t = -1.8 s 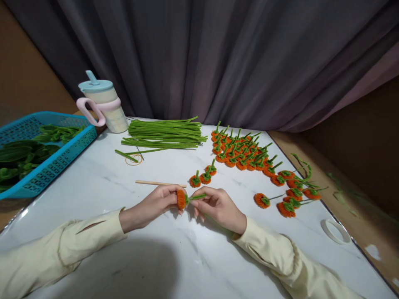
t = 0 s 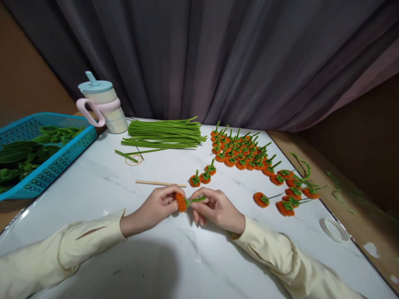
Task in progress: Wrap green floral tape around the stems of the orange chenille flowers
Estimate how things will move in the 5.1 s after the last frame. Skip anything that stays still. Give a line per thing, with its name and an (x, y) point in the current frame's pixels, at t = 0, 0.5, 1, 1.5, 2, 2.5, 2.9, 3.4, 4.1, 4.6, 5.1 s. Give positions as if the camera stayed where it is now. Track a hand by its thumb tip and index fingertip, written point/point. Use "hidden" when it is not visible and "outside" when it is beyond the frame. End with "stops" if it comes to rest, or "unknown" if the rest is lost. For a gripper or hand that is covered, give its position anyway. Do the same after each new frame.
orange chenille flower with green stem: (182, 202) (182, 202) (180, 200) (188, 203) (180, 210) (183, 209) (183, 210) (186, 210) (183, 203) (181, 199) (180, 200)
green floral tape: (215, 224) (254, 222) (254, 222) (253, 221) (253, 222) (219, 223) (219, 224) (220, 224) (219, 223) (219, 222) (219, 226)
left hand: (183, 202)/(185, 201) (183, 201)/(185, 202) (188, 206)/(185, 205) (181, 208)/(189, 206) (184, 210)/(185, 214) (186, 220)/(191, 208) (185, 218)/(189, 207) (183, 214)/(193, 208) (183, 205)/(186, 202) (186, 204)/(188, 200) (191, 200)/(191, 204)
right hand: (190, 203)/(192, 205) (200, 207)/(191, 208) (197, 209)/(188, 210) (190, 204)/(191, 209) (187, 209)/(194, 215) (191, 206)/(197, 211) (191, 206)/(196, 211) (192, 205)/(198, 210) (194, 202)/(193, 205) (195, 198)/(191, 197) (192, 205)/(183, 200)

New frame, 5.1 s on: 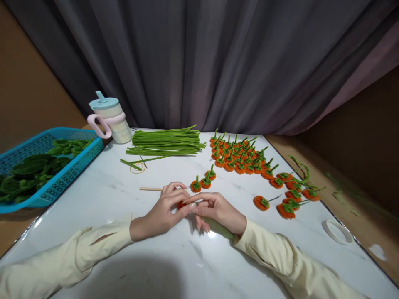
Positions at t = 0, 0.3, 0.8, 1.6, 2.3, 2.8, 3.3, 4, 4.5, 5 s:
orange chenille flower with green stem: (181, 204) (185, 213) (185, 212) (183, 210) (188, 216) (183, 201) (186, 207) (185, 205) (185, 205) (185, 212)
green floral tape: (218, 228) (218, 229) (217, 230) (220, 233) (223, 231) (222, 227) (220, 228) (253, 224) (218, 231) (217, 232)
left hand: (191, 204)/(192, 208) (191, 201)/(191, 208) (188, 200)/(187, 210) (181, 194)/(181, 204) (177, 214)/(191, 209) (176, 204)/(190, 204) (177, 208)/(192, 206) (176, 208)/(192, 206) (177, 210)/(192, 208) (178, 210)/(191, 210)
right hand: (192, 208)/(184, 204) (191, 211)/(182, 202) (192, 210)/(195, 210) (194, 211)/(194, 214) (201, 217)/(196, 213) (196, 201)/(193, 206) (193, 204)/(192, 211) (190, 206)/(190, 208) stops

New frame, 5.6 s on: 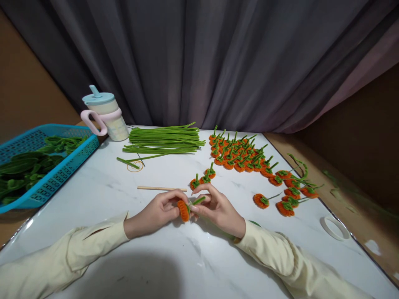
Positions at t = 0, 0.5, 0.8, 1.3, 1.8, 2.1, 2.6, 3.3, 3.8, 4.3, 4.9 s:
orange chenille flower with green stem: (184, 210) (183, 210) (183, 210) (185, 212) (186, 213) (185, 211) (184, 211) (182, 214) (180, 216) (188, 215) (180, 219)
green floral tape: (218, 232) (254, 223) (254, 223) (254, 223) (218, 230) (219, 229) (219, 228) (254, 225) (254, 226) (219, 235) (256, 229)
left hand: (186, 209)/(187, 206) (186, 210)/(187, 206) (184, 212)/(186, 207) (185, 214)/(187, 208) (188, 211)/(190, 213) (191, 207)/(190, 211) (190, 206)/(187, 208) (190, 207)/(186, 211) (189, 206)/(188, 213) (186, 215)/(189, 217) (181, 223)/(183, 227)
right hand: (192, 207)/(193, 197) (192, 210)/(191, 210) (192, 209)/(191, 208) (191, 208)/(194, 211) (192, 208)/(196, 211) (193, 207)/(194, 210) (193, 209)/(192, 210) (196, 211)/(189, 212) (199, 219)/(191, 215) (189, 215)/(195, 222) (192, 222)/(192, 227)

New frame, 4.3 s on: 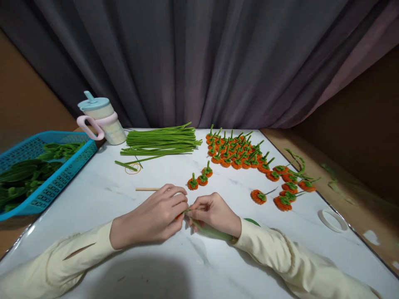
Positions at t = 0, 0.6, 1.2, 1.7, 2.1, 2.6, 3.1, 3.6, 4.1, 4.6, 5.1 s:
orange chenille flower with green stem: (184, 213) (178, 218) (175, 226) (174, 222) (177, 220) (181, 217) (172, 232) (171, 226) (171, 224) (171, 221) (164, 234)
green floral tape: (215, 232) (251, 224) (251, 227) (251, 226) (251, 224) (252, 224) (250, 226) (248, 225) (249, 225) (212, 235) (248, 226)
left hand: (183, 214)/(186, 215) (178, 221)/(180, 225) (177, 222)/(182, 225) (181, 214)/(181, 221) (184, 211)/(187, 210) (182, 214)/(181, 221) (176, 227)/(177, 232) (177, 217)/(179, 228) (178, 217)/(180, 222) (177, 216)/(176, 225) (175, 230)/(174, 234)
right hand: (184, 213)/(191, 220) (189, 220)/(189, 226) (191, 228)/(184, 226) (190, 226)/(183, 222) (193, 213)/(188, 215) (192, 216)/(185, 218) (187, 229)/(182, 224) (187, 226)/(181, 221) (183, 219)/(183, 224) (185, 221)/(183, 220) (187, 226)/(182, 227)

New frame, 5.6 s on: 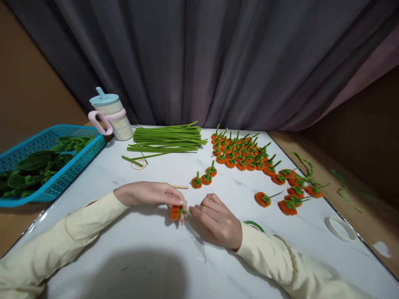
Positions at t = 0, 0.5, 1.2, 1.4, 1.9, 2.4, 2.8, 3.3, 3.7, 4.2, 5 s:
orange chenille flower with green stem: (176, 213) (179, 208) (181, 195) (182, 194) (177, 183) (175, 186) stops
green floral tape: (253, 226) (252, 225) (219, 230) (214, 224) (213, 228) (215, 234) (214, 234) (214, 232) (213, 231) (215, 230) (192, 208)
left hand: (187, 206)/(187, 219) (184, 199)/(187, 209) (188, 203)/(187, 201) (188, 202)/(189, 196) (175, 188)/(188, 183) (190, 209)/(181, 224) (186, 204)/(181, 216) (185, 202)/(185, 207) (187, 208)/(187, 204) (190, 205)/(190, 202) (186, 205)/(194, 207)
right hand: (197, 215)/(188, 212) (199, 211)/(188, 207) (190, 204)/(194, 200) (192, 201)/(197, 200) (191, 210)/(191, 213) (189, 221)/(187, 220) (189, 218)/(189, 223) (190, 214)/(187, 219) (190, 212)/(189, 219) stops

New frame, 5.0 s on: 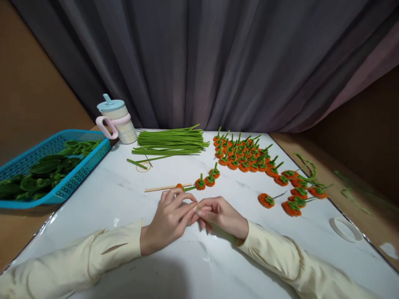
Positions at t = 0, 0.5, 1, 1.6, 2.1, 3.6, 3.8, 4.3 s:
green floral tape: (197, 209) (195, 206) (196, 209) (195, 208) (196, 209) (254, 227) (197, 210) (256, 227)
right hand: (195, 211)/(192, 218) (196, 210)/(194, 217) (194, 211)/(193, 219) (194, 208)/(193, 219) (196, 205)/(198, 215) (199, 208)/(195, 209) (200, 206)/(197, 209) (200, 209)/(194, 208)

